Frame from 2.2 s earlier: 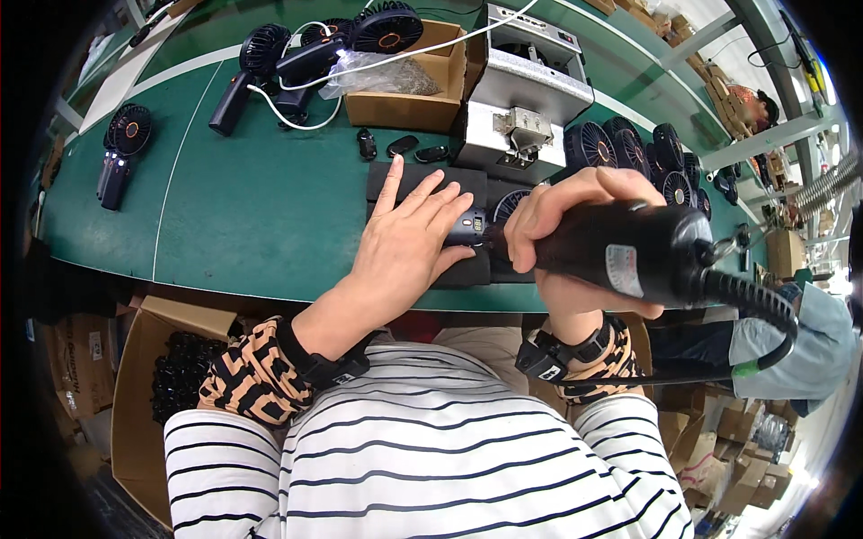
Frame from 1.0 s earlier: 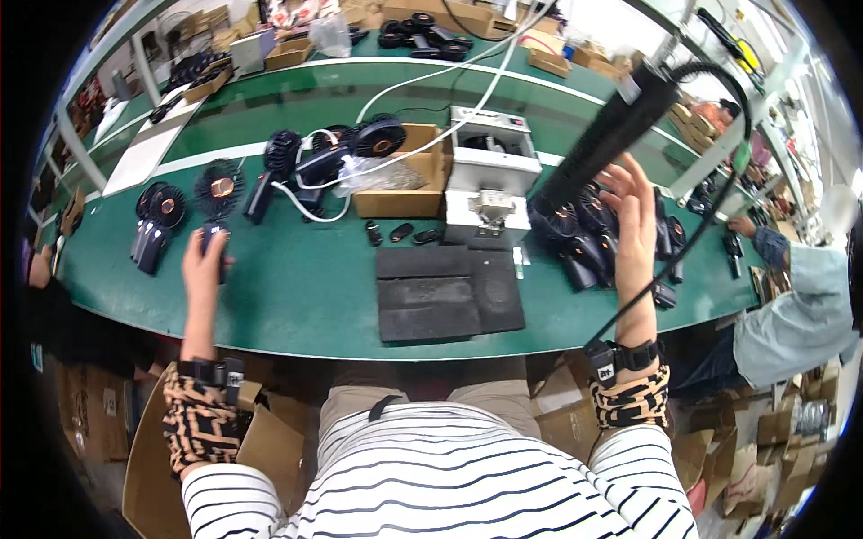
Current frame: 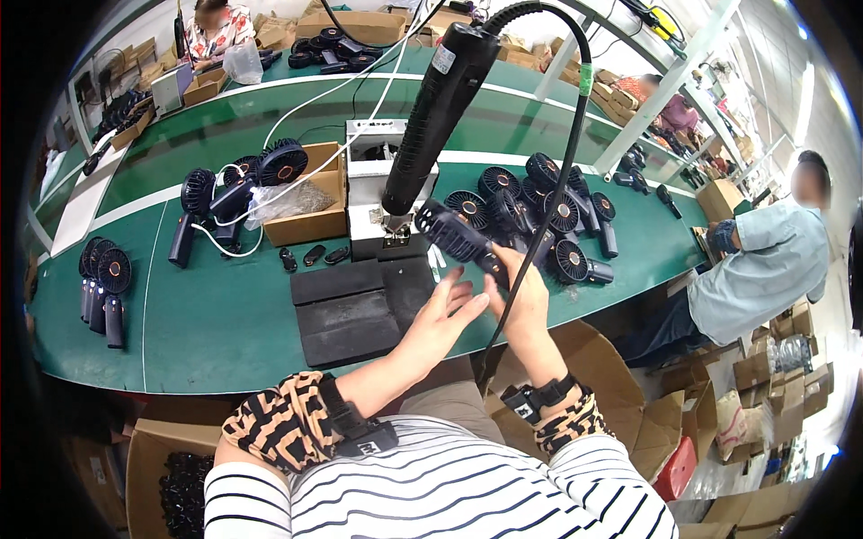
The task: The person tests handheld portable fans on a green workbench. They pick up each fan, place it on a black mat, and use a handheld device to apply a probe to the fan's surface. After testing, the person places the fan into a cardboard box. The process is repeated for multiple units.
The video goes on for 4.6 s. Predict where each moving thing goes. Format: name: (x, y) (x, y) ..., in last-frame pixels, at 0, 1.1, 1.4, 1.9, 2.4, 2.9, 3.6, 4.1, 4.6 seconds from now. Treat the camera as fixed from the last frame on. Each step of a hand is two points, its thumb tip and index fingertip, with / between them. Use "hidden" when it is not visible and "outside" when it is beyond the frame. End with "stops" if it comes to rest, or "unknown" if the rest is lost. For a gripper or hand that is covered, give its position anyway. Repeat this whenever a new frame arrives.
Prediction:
navy handheld fan: (472, 249) (341, 281) (316, 292) (317, 297) (319, 293) (321, 292) (312, 291) (316, 292) (356, 301)
navy handheld fan: hidden (516, 252) (481, 256) (438, 266) (429, 265) (424, 268) (420, 267) (419, 268) (384, 305)
left hand: (480, 299)/(468, 273) (348, 307)/(351, 293) (322, 314)/(324, 298) (321, 322)/(322, 303) (325, 320)/(325, 299) (325, 317)/(327, 302) (324, 316)/(323, 296) (336, 319)/(328, 290) (379, 343)/(371, 296)
right hand: (486, 278)/(498, 246) (518, 271)/(512, 266) (484, 281)/(485, 258) (442, 295)/(442, 267) (434, 294)/(434, 268) (430, 295)/(428, 270) (426, 296)/(424, 268) (423, 295)/(425, 268) (392, 325)/(386, 287)

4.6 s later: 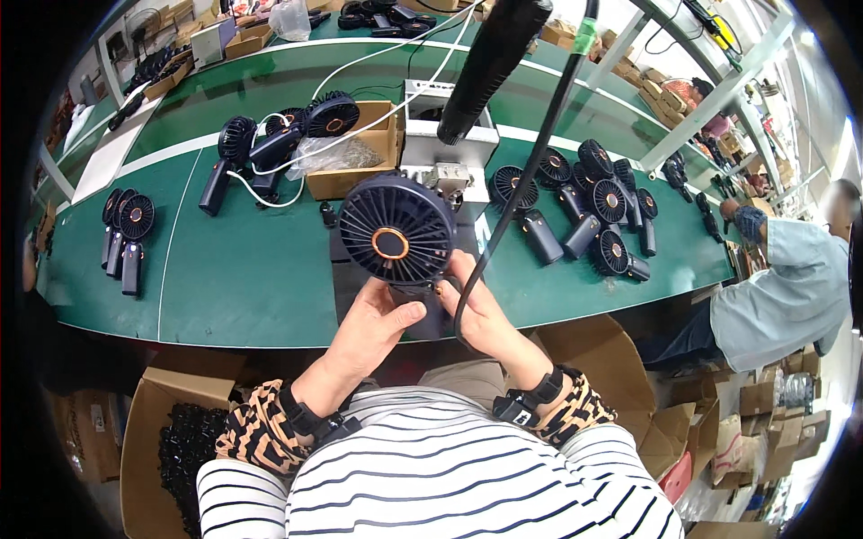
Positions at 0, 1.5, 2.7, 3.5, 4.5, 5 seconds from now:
navy handheld fan: (401, 263) (245, 261) (235, 268) (250, 267) (73, 242) (81, 233)
navy handheld fan: (429, 269) (280, 279) (299, 284) (321, 265) (62, 238) (78, 216)
navy handheld fan: (526, 213) (449, 229) (368, 225) (282, 248) (97, 240) (99, 230)
left hand: (421, 308)/(416, 259) (269, 299)/(264, 261) (283, 304)/(279, 262) (318, 302)/(309, 255) (100, 259)/(90, 246) (94, 241)/(77, 239)
right hand: (434, 291)/(432, 252) (453, 258)/(448, 234) (374, 253)/(373, 234) (333, 275)/(332, 230) (358, 276)/(351, 255) (357, 276)/(348, 261)

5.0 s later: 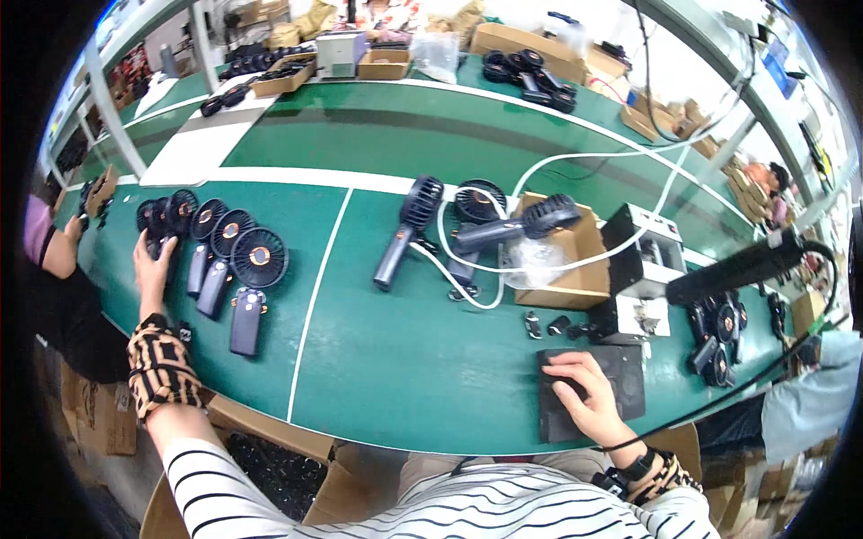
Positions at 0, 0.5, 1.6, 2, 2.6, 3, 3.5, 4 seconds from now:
black electric screwdriver: (735, 269) (735, 269) (735, 269) (735, 269) (758, 278) (756, 293) (747, 294) (761, 309)
navy handheld fan: (154, 232) (179, 222) (261, 405) stops
navy handheld fan: (164, 232) (284, 378) stops
navy handheld fan: (717, 337) (717, 337) (721, 338) (679, 367) (623, 387) stops
left hand: (168, 240)/(143, 229) (173, 230)/(161, 207) (651, 415)/(660, 395) (642, 409)/(674, 368) (593, 402)/(595, 367) (602, 398)/(605, 361) stops
right hand: (556, 389)/(548, 372) (645, 353)/(636, 337) (730, 325)/(744, 305) (704, 353)/(705, 330) (776, 254)/(762, 220) (786, 289)/(754, 221) (776, 291)/(742, 223) (791, 306)/(761, 232)

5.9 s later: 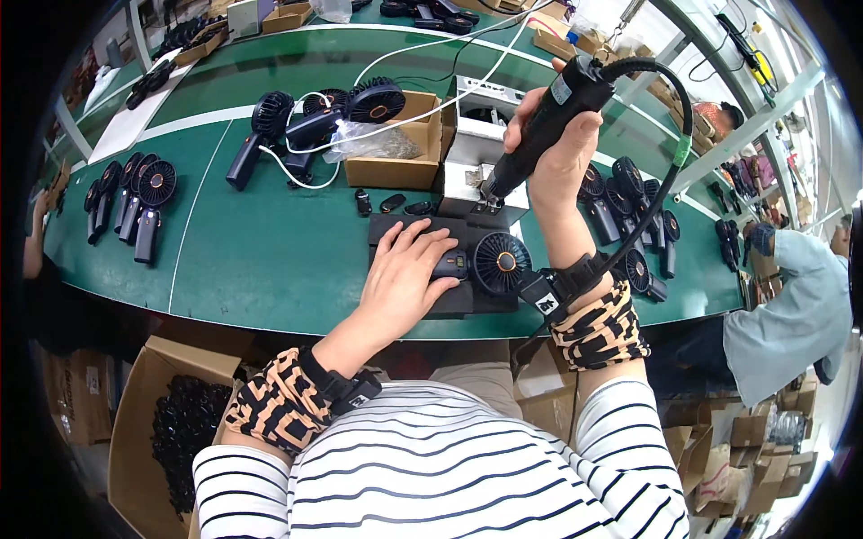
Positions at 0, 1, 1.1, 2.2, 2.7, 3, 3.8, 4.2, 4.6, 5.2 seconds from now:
black electric screwdriver: (550, 125) (549, 131) (547, 133) (542, 193) (548, 171) (540, 175) (545, 174) (551, 180) (561, 181) (552, 182)
left hand: (451, 281)/(450, 243) (450, 282)/(450, 243) (450, 282)/(449, 243) (450, 282)/(450, 243) (448, 274)/(446, 239) (449, 277)/(445, 244) (448, 276)/(443, 242) (453, 272)/(442, 262) stops
right hand: (605, 122)/(553, 61) (602, 118)/(550, 65) (604, 124)/(550, 68) (601, 207)/(527, 128) (614, 189)/(540, 99) (593, 191)/(534, 111) (605, 193)/(536, 105) (632, 209)/(532, 100) (651, 216)/(540, 94) (633, 213)/(528, 100)

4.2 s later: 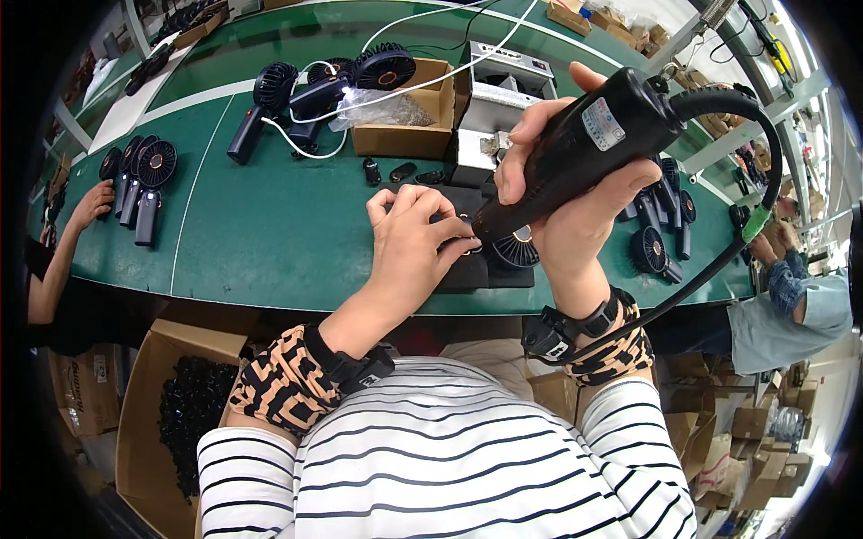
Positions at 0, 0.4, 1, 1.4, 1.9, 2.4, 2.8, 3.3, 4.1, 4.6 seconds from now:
black electric screwdriver: (580, 151) (591, 153) (581, 154) (582, 135) (568, 144) (573, 175) (587, 93) (596, 139) (588, 205) (635, 183)
left hand: (469, 246)/(458, 236) (463, 245)/(457, 239) (465, 249)/(456, 240) (463, 252)/(463, 212) (466, 255)/(462, 217) (464, 256)/(463, 216) (466, 257)/(464, 215) (464, 254)/(465, 213) (465, 259)/(468, 213) (458, 251)/(461, 210)
right hand: (678, 187)/(563, 63) (699, 196)/(573, 56) (678, 191)/(559, 62) (664, 161)/(575, 58) (644, 149)/(564, 77) (642, 203)/(557, 108) (662, 101)/(597, 27) (679, 166)/(592, 60) (658, 245)/(571, 130) (739, 234)/(653, 98)

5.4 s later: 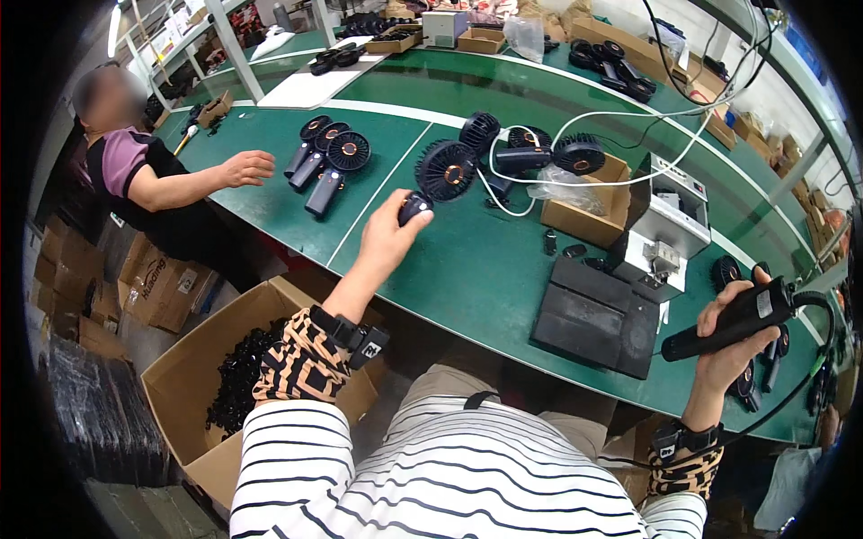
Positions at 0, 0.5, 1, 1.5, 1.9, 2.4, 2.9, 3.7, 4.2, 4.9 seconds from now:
black electric screwdriver: (731, 321) (738, 308) (776, 197) (776, 197) (727, 214) (729, 216) (719, 231) (721, 227) (707, 262) (711, 255)
navy handheld fan: (430, 191) (397, 180) (397, 180) hidden hidden hidden hidden hidden hidden hidden
navy handheld fan: (747, 377) (747, 377) (744, 373) (701, 333) (616, 317) (620, 325) stops
left hand: (428, 218)/(414, 203) (415, 193)/(420, 160) (631, 360)/(647, 342) (659, 370)/(673, 321) (591, 335)/(609, 298) (595, 334)/(607, 295) (598, 334)/(610, 297) stops
right hand: (779, 335)/(754, 264) (779, 320)/(755, 257) (725, 367)/(759, 340) (773, 337)/(727, 279) (730, 199)/(766, 143) (753, 204)/(739, 181) (768, 237)/(730, 173) (773, 241)/(732, 173) (760, 284)/(717, 202) (771, 274)/(723, 194)

